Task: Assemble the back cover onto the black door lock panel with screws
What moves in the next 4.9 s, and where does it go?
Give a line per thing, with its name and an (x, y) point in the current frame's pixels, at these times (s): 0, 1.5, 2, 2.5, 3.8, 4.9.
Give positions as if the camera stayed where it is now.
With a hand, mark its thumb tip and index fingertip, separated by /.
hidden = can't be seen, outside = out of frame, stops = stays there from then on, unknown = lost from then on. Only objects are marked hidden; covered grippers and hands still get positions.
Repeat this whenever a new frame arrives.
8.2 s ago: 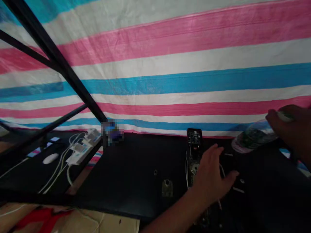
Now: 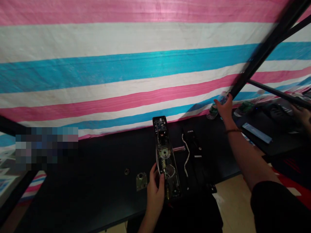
small brass-colored metal plate: (141, 181) hidden (164, 154) (163, 156) (165, 160) (166, 158)
left hand: (161, 173)/(157, 164) (128, 174)/(128, 171) (166, 152)/(168, 150) (164, 153)/(164, 152) (141, 170)/(139, 163) (161, 164)/(161, 158)
right hand: (216, 99)/(228, 94) (134, 190)/(134, 178) unknown

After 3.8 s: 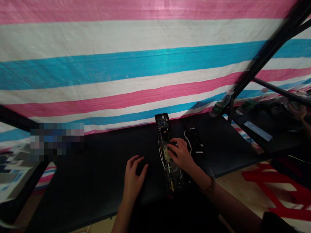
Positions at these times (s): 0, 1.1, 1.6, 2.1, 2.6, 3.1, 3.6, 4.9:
left hand: (146, 164)/(144, 158) (165, 159)/(164, 153) (169, 167)/(161, 157) (164, 166)/(162, 157) (164, 165)/(161, 156) (165, 164)/(162, 155) (164, 163)/(162, 155) (166, 173)/(161, 161)
right hand: (170, 151)/(166, 147) (159, 127)/(155, 128) (158, 129)/(157, 131) (159, 129)/(157, 131) (159, 130)/(157, 131) (161, 136)/(161, 137) (163, 141)/(161, 141) (165, 139)/(163, 141)

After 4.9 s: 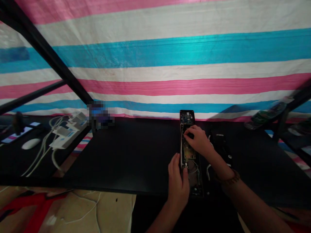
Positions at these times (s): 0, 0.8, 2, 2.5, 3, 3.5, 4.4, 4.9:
black back cover plate: (224, 153) (224, 153) (224, 153) (224, 153) (230, 166) (232, 167) (239, 166) (239, 164)
left hand: (183, 170)/(179, 157) (180, 149)/(180, 143) (182, 151)/(181, 143) (181, 150)/(180, 143) (181, 149)/(179, 144) (183, 151)/(177, 142) (164, 146)/(163, 146) (163, 146)/(162, 146)
right hand: (186, 136)/(185, 137) (185, 136)/(183, 137) (184, 138)/(183, 136) (193, 134)/(191, 130) (226, 147)/(225, 145) (220, 142)/(218, 141) (236, 141)/(234, 141) (236, 141)/(235, 141)

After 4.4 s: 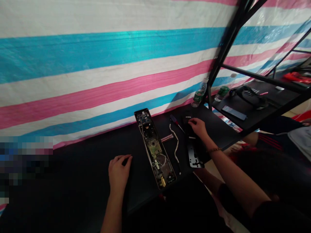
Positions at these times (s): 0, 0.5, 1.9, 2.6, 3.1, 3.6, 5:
white ribbon cable: (177, 144) (177, 144) (177, 144) (176, 135) (178, 152) (175, 153) (166, 152)
black back cover plate: (193, 141) (193, 140) (190, 127) (196, 135) (194, 132) stops
left hand: (130, 157)/(130, 156) (129, 157)/(129, 157) (180, 154)/(182, 150) (178, 149)/(183, 143) (180, 170)/(187, 161) (179, 171)/(186, 161) (164, 139)/(158, 130)
right hand: (189, 122)/(188, 122) (189, 121)/(189, 122) (191, 110)/(189, 109) (190, 118)/(188, 115) (166, 128)/(159, 128) (161, 136)/(155, 135) (150, 124)/(146, 121)

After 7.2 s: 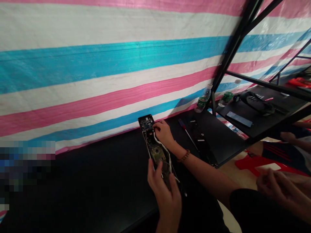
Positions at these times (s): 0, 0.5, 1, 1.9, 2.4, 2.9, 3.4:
white ribbon cable: (169, 155) (169, 155) (168, 156) (156, 139) (170, 155) stops
left hand: (171, 173)/(164, 162) (208, 144)/(221, 146) (203, 146)/(208, 147) (155, 147)/(172, 142) (137, 158)/(144, 155) (153, 159)/(152, 154) (153, 161)/(152, 153)

